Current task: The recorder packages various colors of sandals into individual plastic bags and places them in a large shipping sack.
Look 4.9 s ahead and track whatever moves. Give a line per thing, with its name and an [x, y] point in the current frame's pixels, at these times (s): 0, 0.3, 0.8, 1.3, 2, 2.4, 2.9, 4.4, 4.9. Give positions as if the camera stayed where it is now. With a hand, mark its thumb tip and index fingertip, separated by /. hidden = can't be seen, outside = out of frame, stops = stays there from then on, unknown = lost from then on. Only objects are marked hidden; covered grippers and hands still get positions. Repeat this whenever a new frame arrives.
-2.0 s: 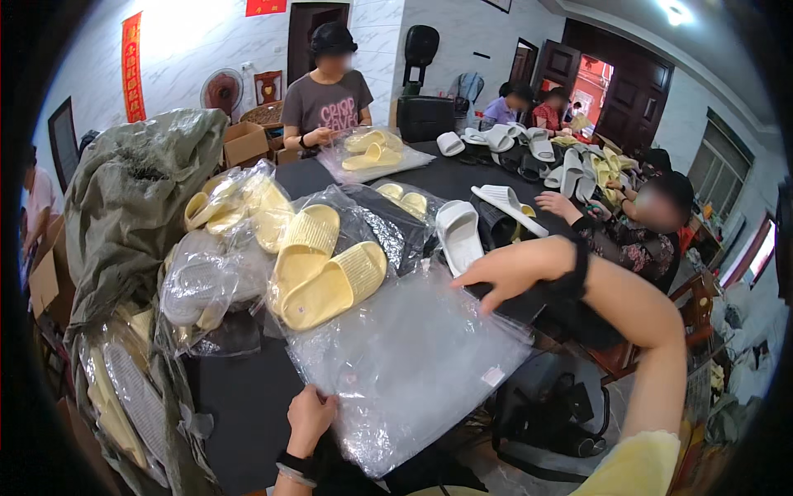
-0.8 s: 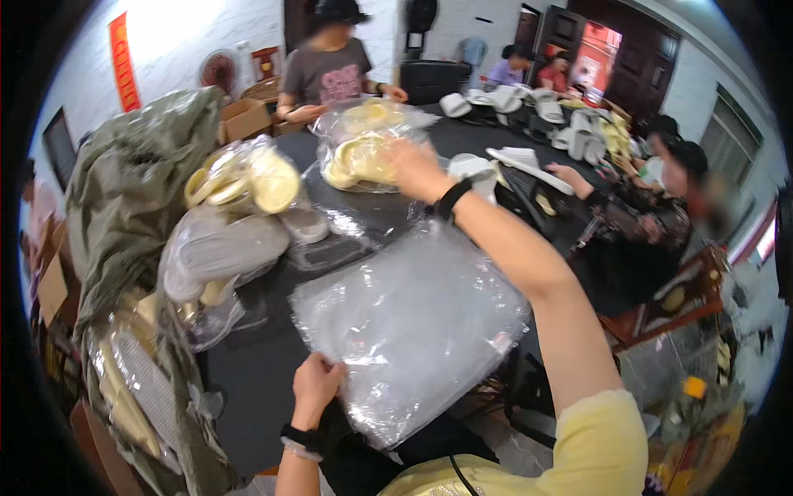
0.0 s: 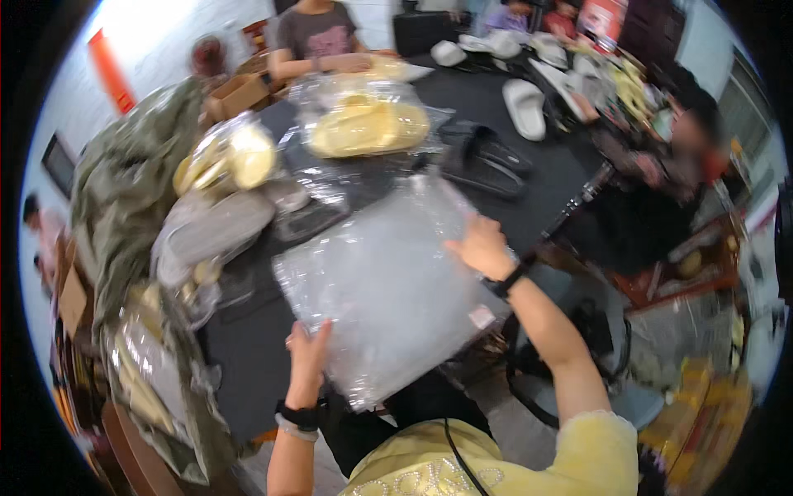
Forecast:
stack of clear plastic bags: [384, 288] [398, 283] [385, 297] [306, 293] [286, 256] [356, 301] [361, 306] stops
pair of white ribbed sandals: [213, 229] [213, 229] [213, 229] [213, 229] [213, 229] [213, 229] [213, 229] [74, 254] [323, 287]
clear plastic bag: [213, 232] [213, 232] [213, 232] [213, 232] [213, 232] [213, 232] [213, 232] [88, 270] [336, 283]
left hand: [327, 323]/[315, 327] [293, 327]/[293, 326] [320, 323]/[325, 324] [237, 391]/[234, 369] [233, 302]/[230, 289] [291, 320]/[292, 314] [336, 353]/[291, 318] unknown
right hand: [449, 246]/[474, 218] [416, 242]/[450, 214] [443, 247]/[466, 212] [456, 251]/[443, 234] [407, 211]/[410, 205] [451, 223]/[455, 222] [437, 246]/[432, 213] [405, 379]/[368, 338] [405, 381]/[371, 334]

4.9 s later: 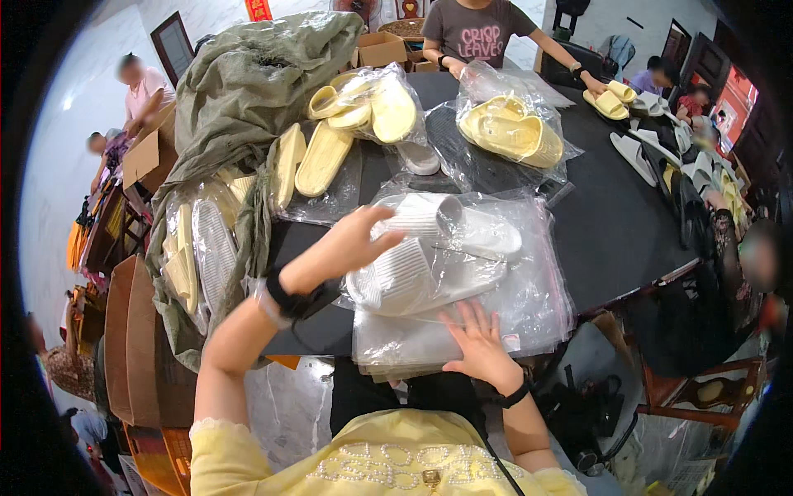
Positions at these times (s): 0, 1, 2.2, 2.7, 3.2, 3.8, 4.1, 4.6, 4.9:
pair of white ribbed sandals: [428, 252] [440, 273] [440, 273] [440, 273] [440, 273] [440, 273] [444, 276] [488, 260] [629, 239]
clear plastic bag: [440, 254] [456, 279] [461, 280] [462, 278] [461, 277] [461, 279] [460, 281] [459, 276] [462, 270]
left hand: [402, 236]/[391, 214] [357, 325]/[347, 325] [393, 334]/[364, 299] [387, 333]/[361, 302] [396, 339]/[371, 302] [392, 321]/[367, 285] unknown
right hand: [448, 368]/[446, 313] [561, 286]/[565, 276] [527, 284]/[526, 264] [530, 216]/[534, 203] [546, 257]/[546, 262] [529, 286]/[525, 266] [509, 292]/[499, 268] [505, 261]/[503, 255] [635, 233]/[637, 227]

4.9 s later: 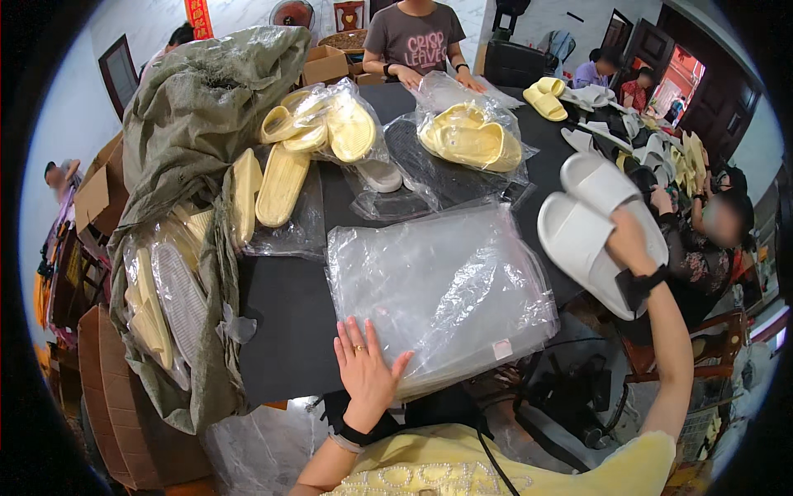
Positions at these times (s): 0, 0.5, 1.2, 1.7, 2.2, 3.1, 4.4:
pair of white ribbed sandals: [601, 233] [421, 341] [422, 262] [527, 251] [542, 249] stops
bunch of bagged yellow and white sandals: [165, 304] [165, 304] [165, 304] [165, 304] [165, 304] [146, 304] [304, 190]
bagged yellow sandals: hidden hidden hidden hidden [194, 231] [194, 231] [175, 265]
left hand: [409, 352]/[368, 321] [420, 372]/[393, 339] [431, 367]/[392, 336] [429, 364]/[388, 330] [256, 335]/[229, 327] [135, 346]/[138, 331] [177, 284]/[174, 274]
right hand: [603, 226]/[605, 220] [429, 342]/[426, 328] [427, 256]/[430, 252] [540, 248]/[540, 236] [507, 326]/[502, 316] [466, 320]/[459, 313] [477, 334]/[470, 327]

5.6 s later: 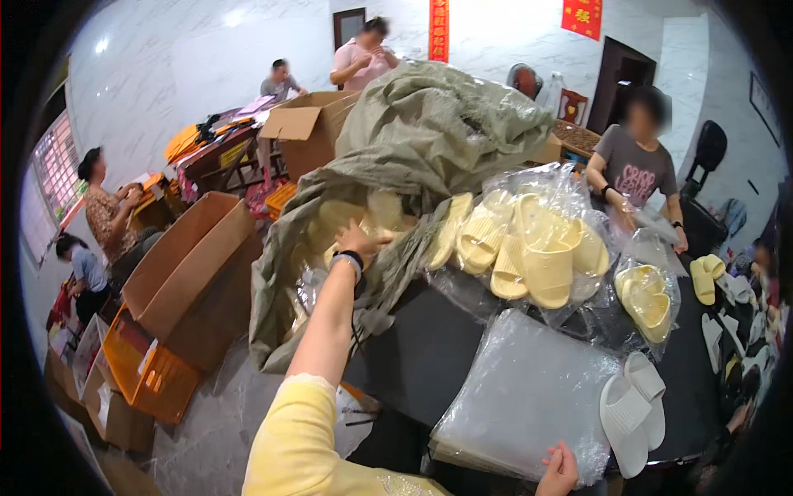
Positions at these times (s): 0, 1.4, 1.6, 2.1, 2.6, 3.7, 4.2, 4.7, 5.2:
bagged yellow sandals: [353, 236] [521, 165] [514, 120] [627, 142] [590, 217] [572, 207] stops
open green woven sack: [341, 267] [341, 267] [341, 267] [341, 267] [341, 267] [364, 273] [356, 272] [334, 273] [316, 267]
left hand: [391, 242]/[352, 220] [463, 83]/[461, 83] [492, 62]/[488, 63] [586, 103]/[577, 102] [585, 222]/[583, 201] [291, 242]/[296, 242] [263, 246]/[274, 242] [235, 264]/[243, 260] [370, 351]/[369, 314]
right hand: [560, 452]/[557, 448] [566, 470]/[567, 463] [570, 469]/[569, 465] [560, 466]/[561, 459] [560, 471]/[560, 465] [402, 375]/[388, 350] [390, 308]/[365, 277] [450, 304]/[442, 304] [400, 319]/[379, 308]

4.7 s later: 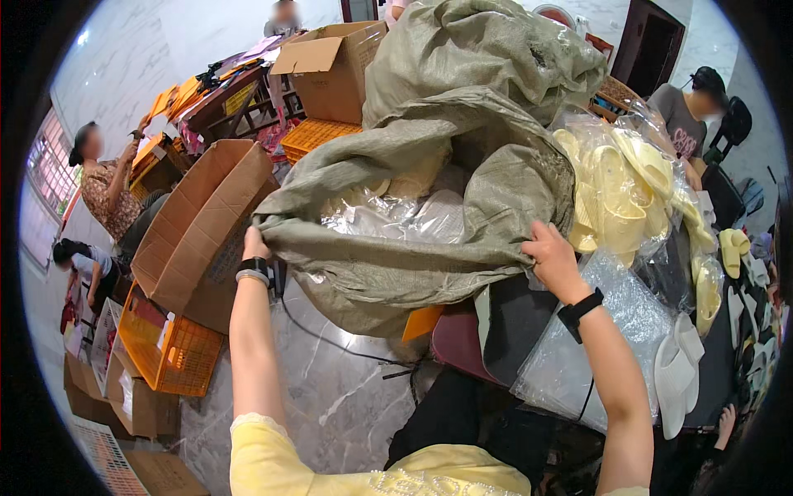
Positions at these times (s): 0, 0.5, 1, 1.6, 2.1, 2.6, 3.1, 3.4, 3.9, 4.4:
open green woven sack: [409, 217] [395, 212] [396, 210] [389, 201] [432, 181] [421, 207] [400, 218] stops
bagged pair of white sandals: [399, 219] [399, 219] [399, 219] [399, 219] [399, 219] [399, 219] [399, 219] [422, 242] [496, 219] [683, 139]
left hand: [271, 214]/[279, 208] [448, 307]/[442, 263] [457, 304]/[458, 292] [507, 171]/[497, 150] [516, 153]/[516, 149] [464, 197]/[457, 195] [419, 192]/[421, 182] [374, 240]/[384, 220] [391, 173]/[402, 158] [596, 114]/[599, 89]
right hand: [540, 254]/[532, 253] [492, 271]/[470, 258] [486, 240]/[482, 224] [485, 241]/[482, 232] [474, 256]/[475, 234] [488, 248]/[486, 232] [481, 252]/[479, 231] [483, 332]/[473, 286] [577, 383]/[581, 366] [569, 380]/[569, 368]

